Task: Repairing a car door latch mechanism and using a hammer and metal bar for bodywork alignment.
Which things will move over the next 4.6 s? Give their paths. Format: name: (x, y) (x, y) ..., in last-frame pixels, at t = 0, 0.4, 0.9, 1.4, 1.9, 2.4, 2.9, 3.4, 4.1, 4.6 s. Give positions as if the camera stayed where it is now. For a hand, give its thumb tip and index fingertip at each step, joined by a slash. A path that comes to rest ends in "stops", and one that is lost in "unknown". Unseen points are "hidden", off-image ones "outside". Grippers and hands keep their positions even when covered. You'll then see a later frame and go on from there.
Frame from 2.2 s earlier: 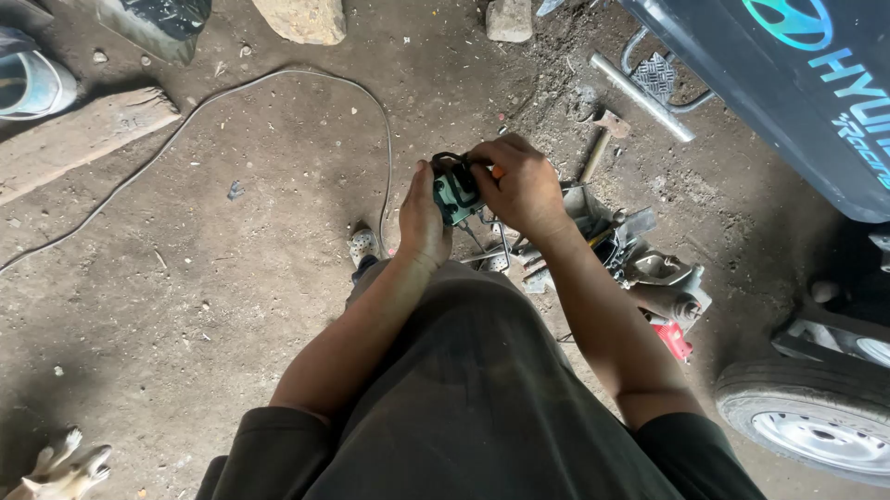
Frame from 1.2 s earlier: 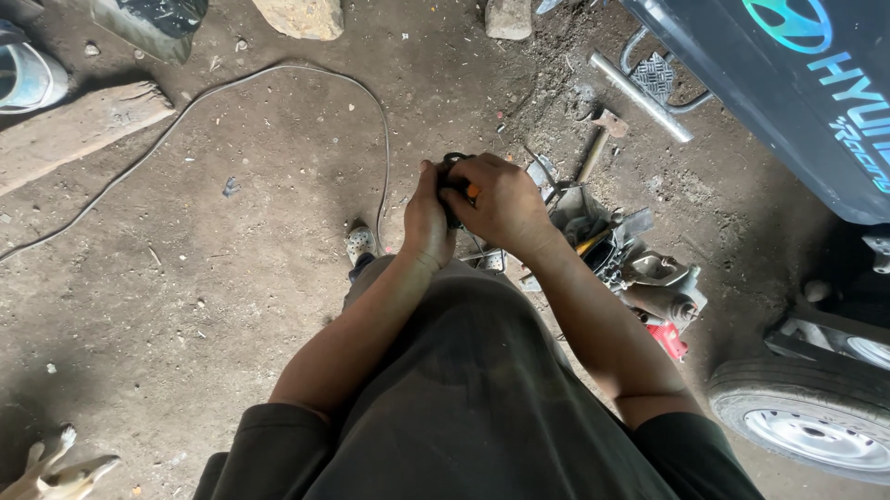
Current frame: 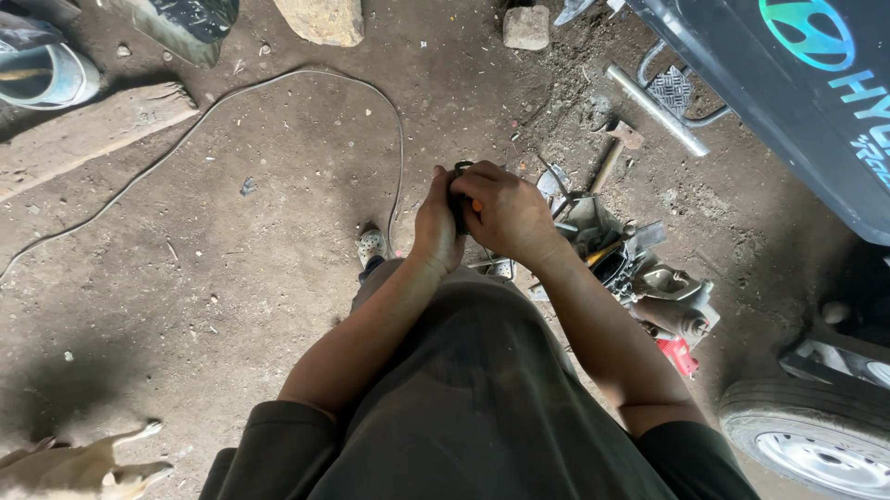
car door latch assembly: (459, 194) (459, 197) (462, 201) (463, 195) (457, 188) (471, 200) (461, 196) (453, 175) (366, 202) (325, 190)
orange and black screwdriver: (477, 206) (478, 204) (480, 208) (536, 226) (505, 210) (503, 228) (519, 241) (530, 223) (450, 211) (437, 185)
left hand: (436, 170)/(469, 172) (435, 173)/(464, 173) (438, 178)/(468, 179) (415, 174)/(448, 175) (406, 167)/(441, 167) (433, 179)/(466, 182) (415, 174)/(445, 176) (408, 156)/(436, 151) (336, 205)/(346, 200) (321, 180)/(302, 180)
right hand: (461, 207)/(459, 188) (455, 203)/(455, 181) (463, 211)/(458, 193) (514, 178)/(508, 176) (483, 209)/(474, 197) (477, 232)/(476, 212) (491, 201)/(491, 200) (495, 178)/(492, 173) (452, 164)/(440, 167) (423, 134)/(428, 148)

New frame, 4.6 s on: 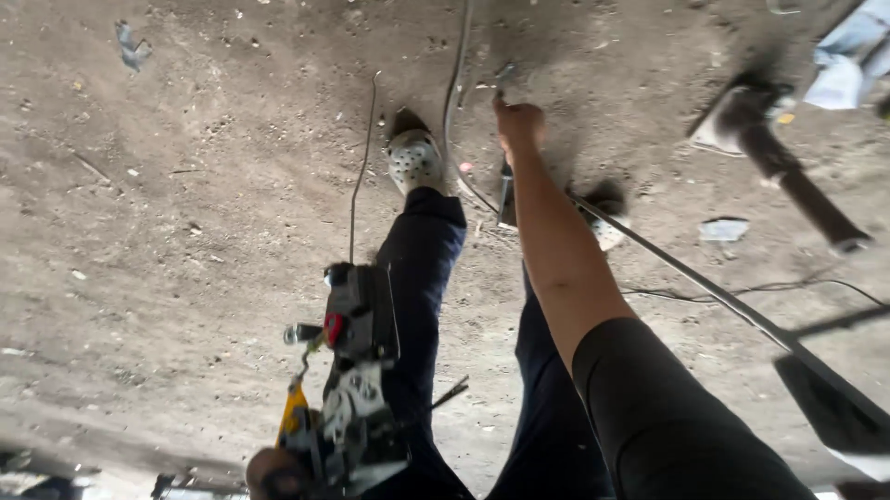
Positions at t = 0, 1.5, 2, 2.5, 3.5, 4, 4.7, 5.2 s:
car door latch assembly: (355, 389) outside outside outside outside outside outside outside
orange and black screwdriver: (505, 187) outside outside outside outside outside (653, 476) (662, 410)
left hand: (346, 371)/(309, 356) outside outside outside outside outside outside outside
right hand: (491, 101)/(495, 122) outside outside outside outside outside (760, 439)/(736, 460) (742, 367)/(715, 381)

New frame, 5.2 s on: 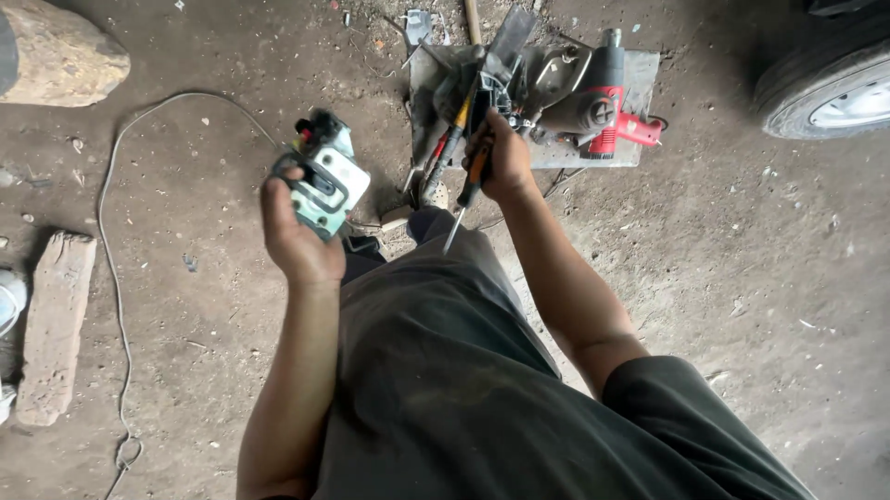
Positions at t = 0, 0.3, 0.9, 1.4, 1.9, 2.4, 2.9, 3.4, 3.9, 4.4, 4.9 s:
car door latch assembly: (323, 181) (324, 207) (323, 215) (327, 222) (326, 370) outside outside (153, 481) (89, 395) outside outside
orange and black screwdriver: (471, 181) (531, 116) (536, 89) hidden hidden hidden hidden hidden hidden hidden hidden
bent silver linkage rod: hidden hidden hidden hidden hidden hidden hidden hidden hidden (91, 379) (79, 364)
left hand: (270, 183)/(289, 178) (278, 207)/(293, 198) (272, 222)/(292, 211) (276, 232)/(292, 223) (276, 391)/(269, 357) outside outside outside outside/(17, 465) outside outside
right hand: (493, 110)/(482, 132) (556, 28)/(546, 49) (548, 36)/(551, 53) (529, 59)/(518, 53) (384, 315)/(370, 300) (387, 404)/(358, 428) (338, 440)/(337, 456) (217, 329)/(203, 336) outside/(51, 207) outside outside

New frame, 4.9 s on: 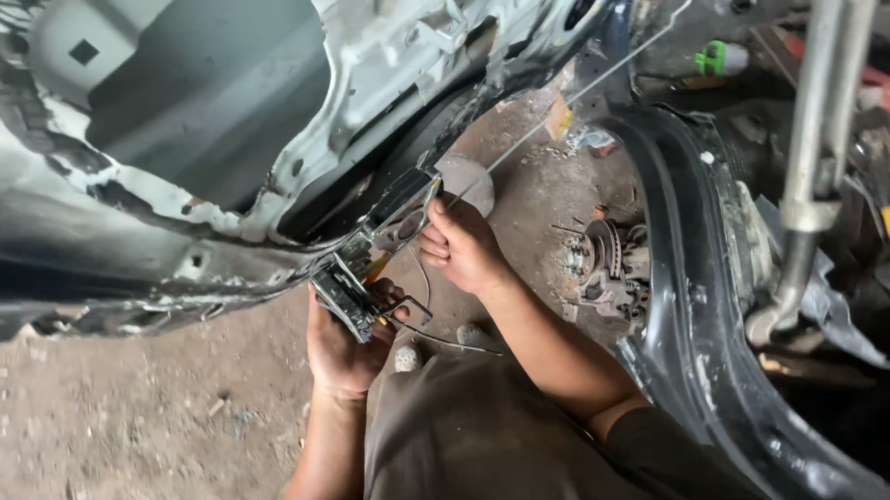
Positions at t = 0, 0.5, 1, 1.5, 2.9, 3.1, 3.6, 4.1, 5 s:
car door latch assembly: (362, 271) (346, 244) (328, 228) (362, 227) (345, 190) (341, 194) (351, 198) (368, 202) (421, 203)
bent silver linkage rod: (445, 342) (467, 314) (444, 298) (456, 315) (395, 347) (395, 349) (442, 335) hidden hidden
short dark bent linkage rod: hidden hidden hidden hidden (403, 301) (403, 303) (419, 297) (427, 308) (371, 233)
left hand: (307, 283)/(360, 266) (271, 292)/(344, 237) (344, 321)/(279, 251) (377, 320)/(294, 246) (309, 289)/(340, 237) (301, 288)/(335, 242) (325, 291)/(336, 249) (311, 273)/(353, 254) (409, 312)/(374, 297)
right hand: (439, 204)/(439, 223) (436, 145)/(432, 172) (413, 100)/(400, 134) (451, 104)/(446, 149) (447, 169)/(471, 189) (442, 170)/(464, 189) (456, 153)/(464, 176) (479, 154)/(455, 102) (478, 155)/(469, 170)

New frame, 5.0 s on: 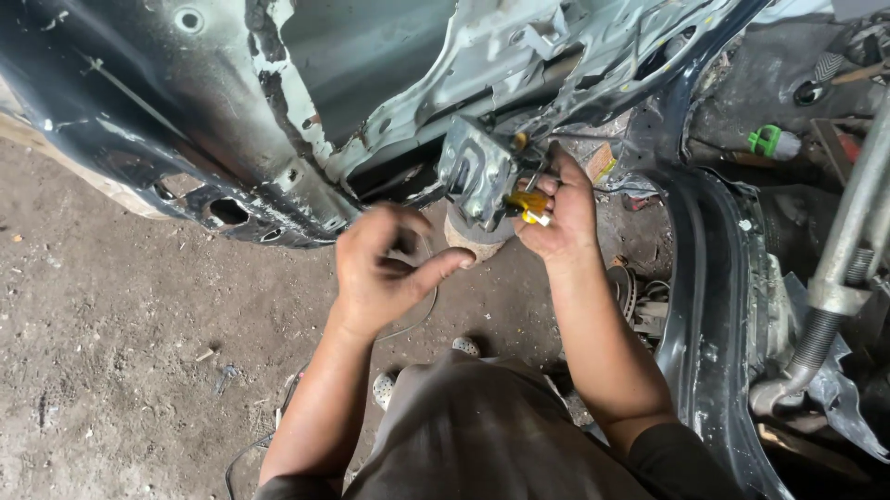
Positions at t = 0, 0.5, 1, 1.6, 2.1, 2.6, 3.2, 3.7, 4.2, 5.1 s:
car door latch assembly: (487, 174) (470, 220) (467, 244) (461, 247) (490, 245) (506, 272) (483, 269) (472, 266) (474, 277) (463, 298)
bent silver linkage rod: hidden (523, 112) (523, 157) (456, 173) (518, 240) hidden hidden (517, 294) (567, 244) (487, 217)
short dark bent linkage rod: (445, 180) (428, 130) (427, 149) hidden hidden (543, 280) (527, 286) hidden hidden hidden
left hand: (465, 260)/(432, 240) (467, 289)/(475, 179) (379, 180)/(402, 170) (444, 230)/(466, 196) (502, 250)/(506, 219) (483, 337)/(491, 233) (469, 321)/(439, 250) (458, 318)/(426, 249) (470, 325)/(439, 257) (477, 328)/(453, 259)
right hand: (553, 143)/(543, 152) (539, 161)/(533, 187) (547, 177)/(543, 198) (528, 188)/(531, 215) (576, 196)/(576, 233) (596, 226)/(570, 248) (582, 249)/(565, 268) (530, 310)/(529, 319) (557, 284)/(546, 283) (470, 265)/(474, 261)

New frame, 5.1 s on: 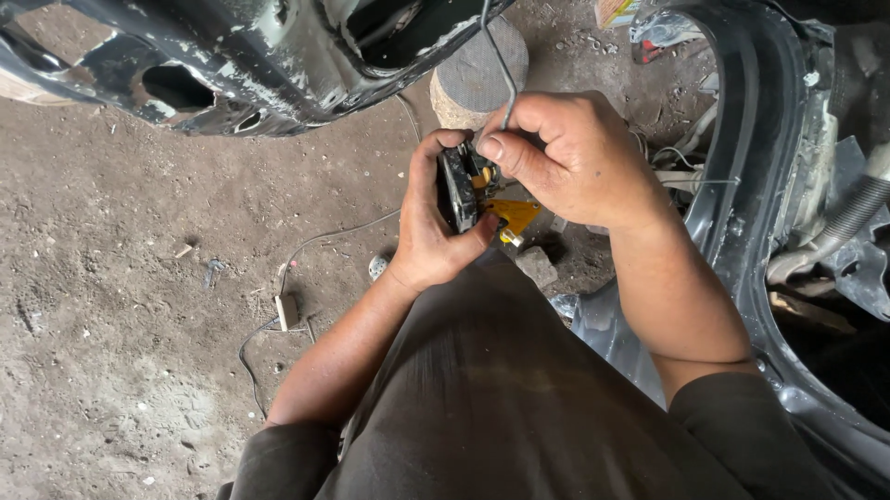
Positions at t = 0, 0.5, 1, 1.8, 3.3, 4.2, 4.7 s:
car door latch assembly: (473, 187) (469, 183) (461, 173) (463, 170) (463, 117) (427, 116) (373, 135)
bent silver linkage rod: (503, 72) (503, 76) (525, 167) (455, 198) (420, 99) (385, 114) (303, 104)
short dark bent linkage rod: hidden hidden hidden hidden (510, 180) (463, 190) (470, 134)
left hand: (492, 221)/(458, 138) (492, 211)/(448, 134) (474, 200)/(440, 144) (452, 195)/(444, 169) (447, 113)/(444, 106) (405, 115)/(397, 107) (342, 123)/(334, 117)
right hand: (484, 145)/(488, 138) (478, 135)/(485, 134) (478, 189)/(479, 169) (445, 233)/(438, 190) (507, 179)/(511, 193) (461, 186)/(461, 187) (481, 154)/(479, 158)

